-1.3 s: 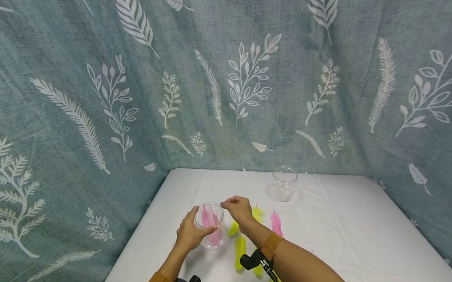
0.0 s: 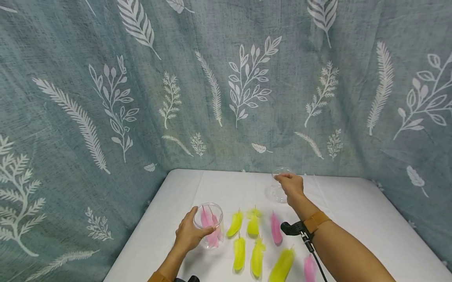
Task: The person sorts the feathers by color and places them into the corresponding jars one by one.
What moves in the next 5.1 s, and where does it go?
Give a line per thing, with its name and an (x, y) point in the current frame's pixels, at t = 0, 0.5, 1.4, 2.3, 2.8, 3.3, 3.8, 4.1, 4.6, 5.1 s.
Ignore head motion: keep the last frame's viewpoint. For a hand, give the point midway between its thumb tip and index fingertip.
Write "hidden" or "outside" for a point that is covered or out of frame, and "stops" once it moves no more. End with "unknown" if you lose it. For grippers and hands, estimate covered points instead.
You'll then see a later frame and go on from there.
pink feather: (275, 228) (275, 228) (275, 228) (275, 229) (274, 215) (273, 202) (255, 186) (248, 182) (229, 189) (217, 202)
right hand: (280, 175) (290, 186) (285, 210) (281, 218) unknown

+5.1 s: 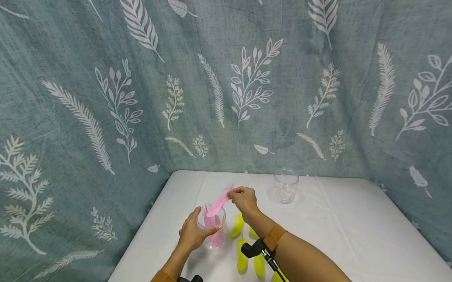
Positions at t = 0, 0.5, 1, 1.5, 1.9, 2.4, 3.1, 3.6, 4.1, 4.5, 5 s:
pink feather: (220, 202) (214, 213) (214, 217) (213, 222) (214, 225) (214, 225) hidden hidden hidden hidden hidden
right hand: (234, 192) (226, 203) (223, 207) (222, 207) (224, 203) (238, 184) (282, 164) (299, 168) (295, 176) (293, 179) (292, 177)

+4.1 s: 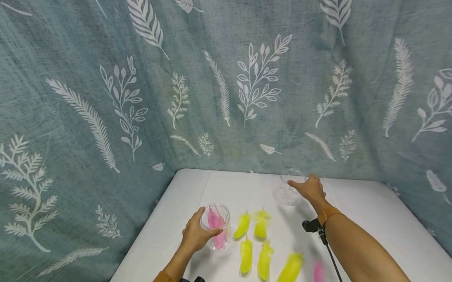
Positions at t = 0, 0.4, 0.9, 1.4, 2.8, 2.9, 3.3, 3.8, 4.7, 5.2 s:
clear plastic jar: (291, 187) (291, 187) (291, 187) (292, 188) (329, 216) (331, 218) (337, 227) stops
left hand: (218, 215) (219, 215) (219, 214) (219, 214) (219, 215) (220, 215) (220, 215) (220, 215) (221, 212) (232, 196)
right hand: (303, 177) (301, 180) (299, 179) (300, 180) (338, 206) (340, 209) (345, 216) stops

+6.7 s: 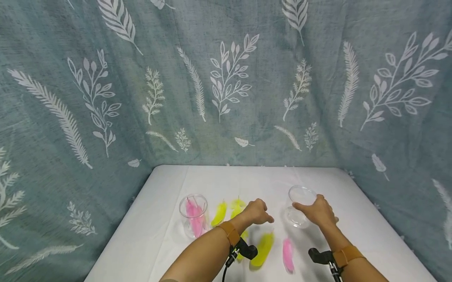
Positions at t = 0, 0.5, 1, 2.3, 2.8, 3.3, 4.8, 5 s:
large yellow feather: (263, 250) (263, 250) (263, 250) (284, 181) (298, 189) (303, 199) (299, 210) (299, 210)
left hand: (273, 213) (273, 229) (272, 233) (278, 168) (293, 175) (300, 188) (269, 189) (256, 194)

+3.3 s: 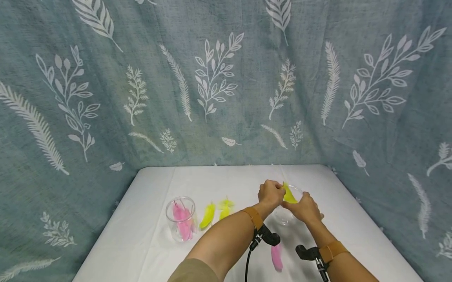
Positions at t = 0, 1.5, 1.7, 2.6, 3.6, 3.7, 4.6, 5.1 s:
large yellow feather: (290, 197) (285, 208) stops
yellow feather: (228, 248) (228, 248) (228, 248) (228, 248) (225, 244) (225, 243) (238, 201) (259, 186)
left hand: (286, 186) (257, 189) (244, 194) (232, 217) (230, 217) (230, 216) (249, 187) (268, 174)

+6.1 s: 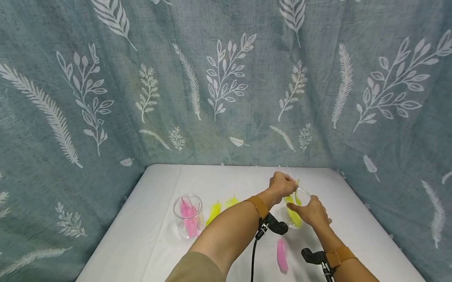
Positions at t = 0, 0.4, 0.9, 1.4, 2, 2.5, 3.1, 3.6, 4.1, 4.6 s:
yellow feather: (217, 251) (217, 251) (217, 251) (217, 251) (217, 251) (217, 251) (219, 242) (220, 243) (235, 230) (244, 204)
left hand: (299, 185) (291, 188) (277, 186) (260, 191) (235, 207) (231, 215) (227, 219) (228, 217) (237, 202) (243, 183)

